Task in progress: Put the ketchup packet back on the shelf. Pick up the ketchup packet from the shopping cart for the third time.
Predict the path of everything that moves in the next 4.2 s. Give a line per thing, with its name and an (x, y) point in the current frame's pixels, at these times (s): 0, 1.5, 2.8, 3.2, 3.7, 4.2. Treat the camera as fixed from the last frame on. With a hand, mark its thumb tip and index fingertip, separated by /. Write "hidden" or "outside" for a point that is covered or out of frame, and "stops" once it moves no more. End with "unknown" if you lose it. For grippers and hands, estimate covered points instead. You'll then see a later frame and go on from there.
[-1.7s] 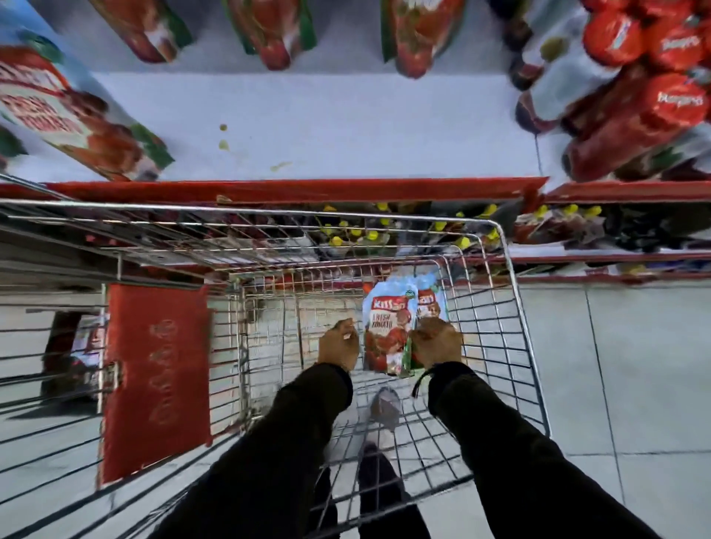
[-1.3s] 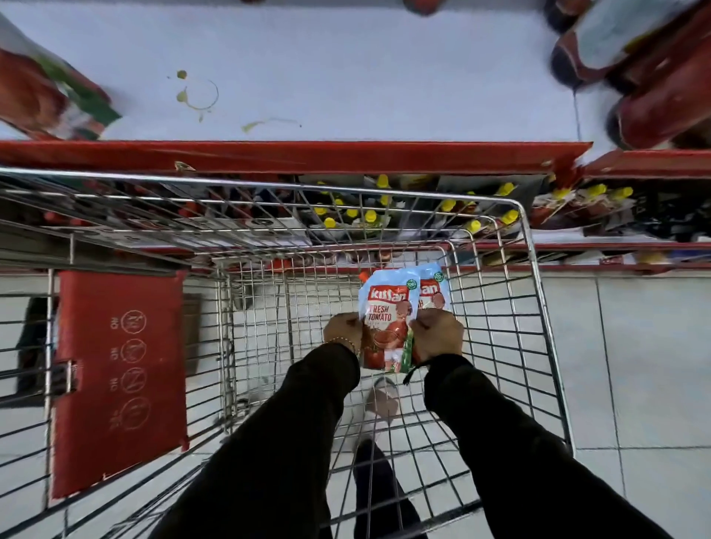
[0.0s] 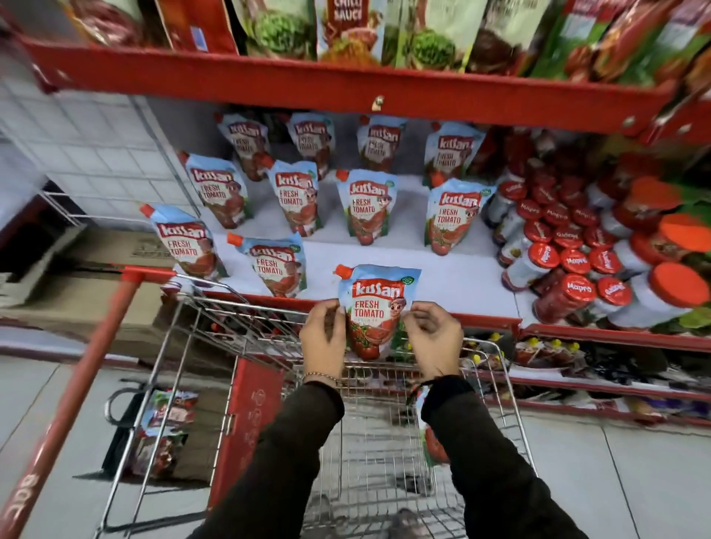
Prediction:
Kissan tomato ketchup pouch: (373, 310) (364, 273) stops
Kissan tomato ketchup pouch: (431, 433) (431, 433) (442, 419) (439, 419) (428, 419) (439, 390)
left hand: (340, 310)/(342, 306) (338, 297)/(336, 285) (419, 427)/(420, 426) (421, 426)/(421, 429) (407, 421)/(407, 421) (408, 393)/(406, 388)
right hand: (403, 314)/(407, 310) (407, 302)/(409, 292) (458, 435)/(463, 434) (441, 435)/(455, 431) (449, 427)/(450, 428) (461, 405)/(460, 400)

